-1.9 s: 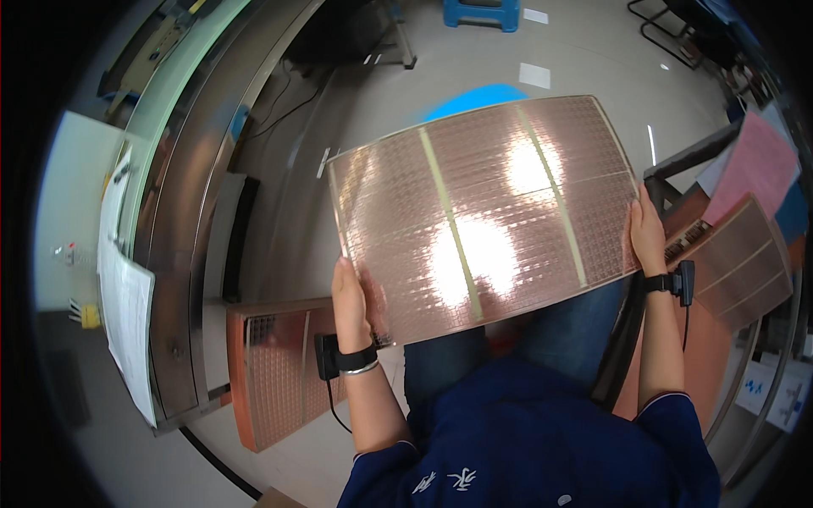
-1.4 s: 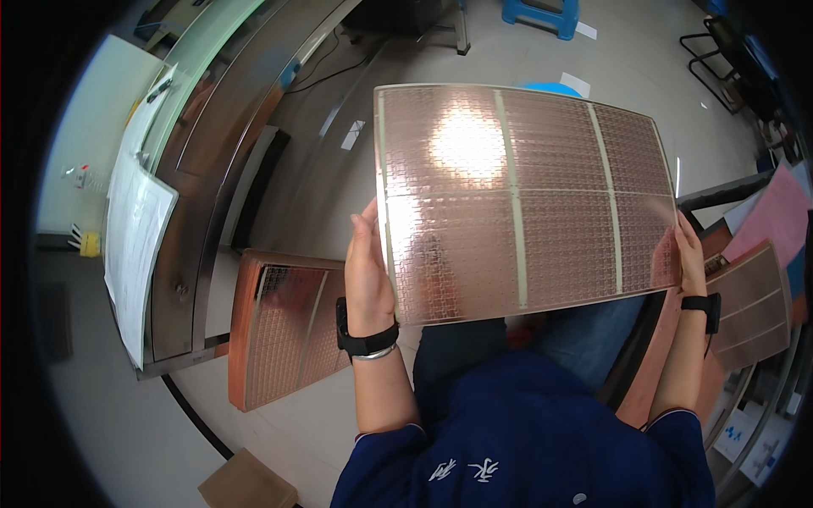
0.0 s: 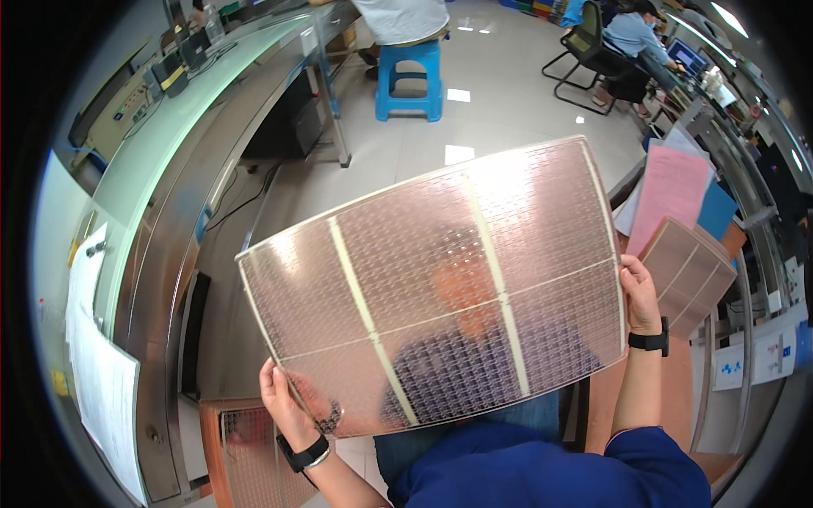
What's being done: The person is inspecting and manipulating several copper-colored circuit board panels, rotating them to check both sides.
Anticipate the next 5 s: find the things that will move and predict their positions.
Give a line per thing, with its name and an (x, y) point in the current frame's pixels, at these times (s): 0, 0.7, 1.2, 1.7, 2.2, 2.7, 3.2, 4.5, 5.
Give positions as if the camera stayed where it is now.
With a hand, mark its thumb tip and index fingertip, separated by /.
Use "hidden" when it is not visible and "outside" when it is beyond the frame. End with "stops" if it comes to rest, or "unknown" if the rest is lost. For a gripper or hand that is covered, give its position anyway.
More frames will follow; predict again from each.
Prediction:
copper circuit board panel: (442, 311) (456, 295) (460, 292) (437, 318) (413, 322) (422, 216) (465, 251) (458, 268) (462, 220)
left hand: (276, 368)/(276, 358) (271, 370)/(274, 361) (260, 370)/(261, 360) (221, 355)/(227, 335) (248, 351)/(267, 319) (384, 350)/(382, 313) (376, 351)/(374, 316) (312, 349)/(350, 325) (375, 362)/(378, 336)
right hand: (623, 269)/(613, 261) (620, 260)/(603, 256) (612, 254)/(595, 249) (626, 265)/(623, 250) (598, 270)/(576, 269) (572, 290)/(559, 272) (614, 257)/(591, 249) (595, 268)/(576, 247) (632, 270)/(609, 252)

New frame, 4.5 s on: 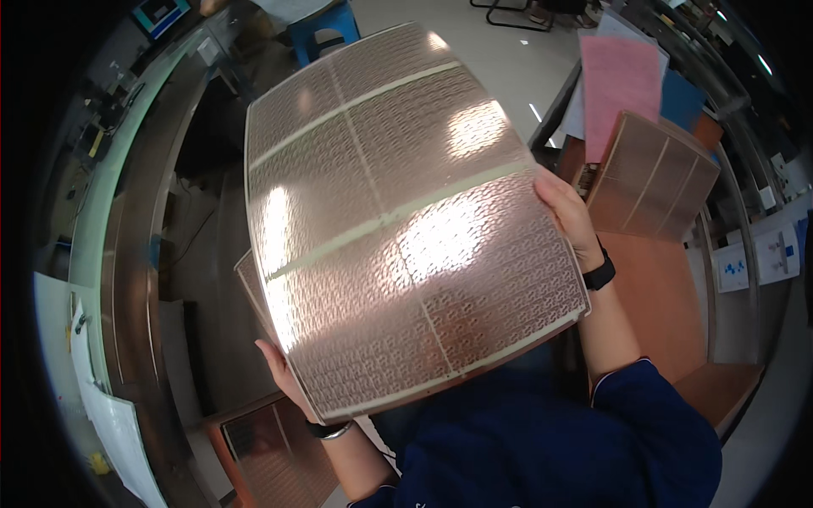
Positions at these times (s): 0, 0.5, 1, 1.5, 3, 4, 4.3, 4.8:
copper circuit board panel: (396, 218) (360, 177) (366, 241) (417, 224) (406, 281) (376, 272) (378, 278) (386, 268)
left hand: (264, 343)/(294, 309) (319, 339)/(318, 312) (253, 357)/(260, 341) (256, 359)/(261, 346) (236, 357)/(223, 335) (279, 340)/(268, 307) (284, 343)/(271, 310) (296, 362)/(281, 322)
right hand: (534, 180)/(508, 162) (586, 175)/(552, 159) (626, 156)/(599, 132) (600, 160)/(577, 145) (586, 140)/(573, 129) (628, 214)/(612, 198) (615, 216)/(601, 202) (617, 216)/(601, 199)

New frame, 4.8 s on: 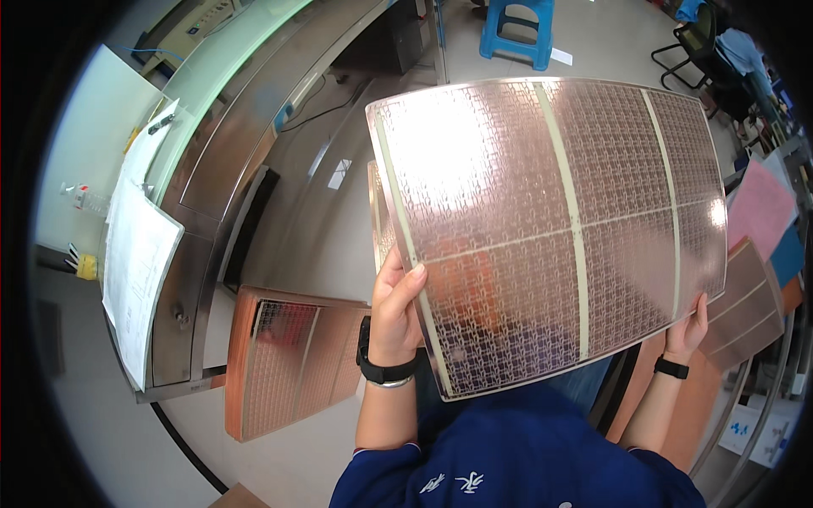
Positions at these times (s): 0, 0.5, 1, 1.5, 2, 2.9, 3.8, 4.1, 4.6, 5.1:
copper circuit board panel: (565, 229) (565, 216) (584, 198) (607, 186) (706, 171) (708, 339) (739, 287) stops
copper circuit board panel: (380, 216) (380, 216) (380, 216) (380, 216) (380, 216) (380, 216) (507, 222) (505, 215) (533, 212) (550, 225)
left hand: (420, 269)/(419, 226) (396, 270)/(392, 229) (360, 255)/(356, 234) (354, 254)/(352, 244) (447, 241)/(461, 218) (420, 234)/(421, 213) (374, 257)/(366, 248) (357, 246)/(364, 233) (368, 246)/(390, 226) (368, 254)/(368, 237)
right hand: (705, 299)/(700, 278) (704, 293)/(699, 272) (690, 306)/(689, 268) (687, 307)/(686, 262) (713, 310)/(717, 275) (753, 377)/(743, 372) (637, 247)/(646, 228) (652, 242)/(652, 228) (696, 255)/(688, 245) (702, 266)/(697, 255)

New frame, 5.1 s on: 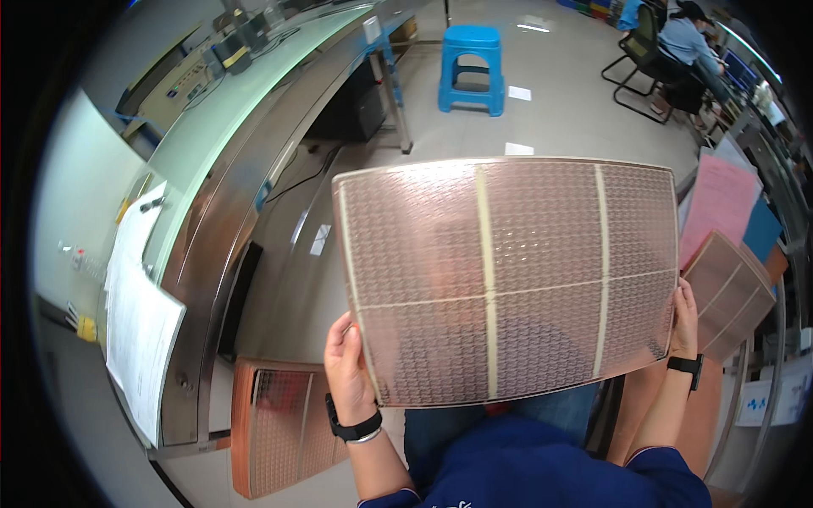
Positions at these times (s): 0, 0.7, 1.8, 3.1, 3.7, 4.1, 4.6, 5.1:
copper circuit board panel: (514, 290) (552, 279) (563, 284) (524, 245) (501, 259) (499, 263) (518, 250) (542, 264)
left hand: (354, 329)/(353, 313) (326, 329)/(327, 318) (324, 331)/(327, 319) (373, 309)/(383, 279) (426, 299)/(424, 271) (408, 301)/(407, 275) (374, 309)/(394, 294) (376, 316)/(400, 303)
right hand: (678, 288)/(672, 279) (683, 300)/(675, 287) (674, 282)/(655, 273) (643, 285)/(637, 297) (659, 290)/(640, 276) (655, 293)/(637, 277) (655, 301)/(634, 285) (657, 276)/(627, 262)

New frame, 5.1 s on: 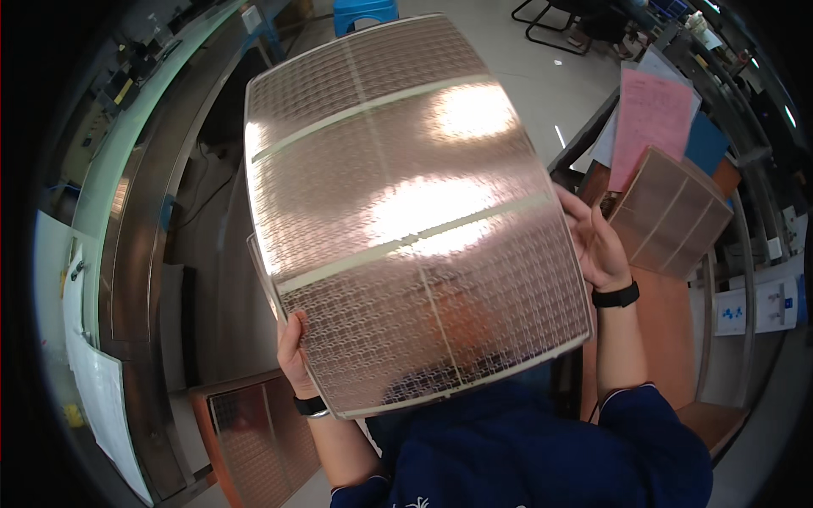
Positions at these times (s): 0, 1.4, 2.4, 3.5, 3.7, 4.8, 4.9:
copper circuit board panel: (409, 226) (442, 216) (439, 254) (457, 248) (428, 269) (517, 200) (517, 179)
left hand: (285, 316)/(303, 297) (275, 312)/(281, 297) (241, 335)/(250, 328) (228, 344)/(233, 333) (223, 345)/(221, 330) (313, 296)/(309, 263) (336, 294)/(325, 260)
right hand: (588, 206)/(547, 196) (655, 225)/(651, 196) (626, 250)/(611, 233) (624, 241)/(609, 221) (649, 215)/(644, 193) (652, 252)/(638, 228) (647, 270)/(630, 238)

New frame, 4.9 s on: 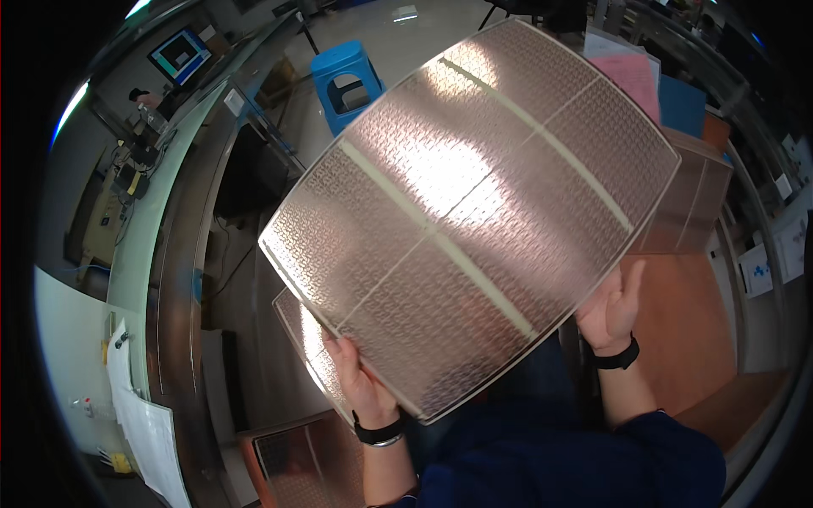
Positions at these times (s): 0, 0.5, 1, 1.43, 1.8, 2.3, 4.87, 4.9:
copper circuit board panel: (464, 216) (684, 236) (668, 270) (664, 193) stops
copper circuit board panel: (307, 345) (307, 345) (307, 345) (307, 345) (307, 345) (374, 302) (425, 277) (428, 277)
left hand: (342, 341)/(331, 315) (383, 329)/(382, 304) (357, 336)/(358, 320) (352, 343)/(354, 329) (315, 366)/(313, 354) (318, 385)/(323, 376) (289, 398)/(291, 388) (289, 398)/(291, 388)
right hand: (627, 261)/(602, 235) (757, 283)/(756, 268) (735, 276)/(728, 274) (598, 208)/(632, 200) (605, 211)/(637, 200) (554, 244)/(552, 229) (597, 223)/(570, 211) (595, 222)/(568, 210)

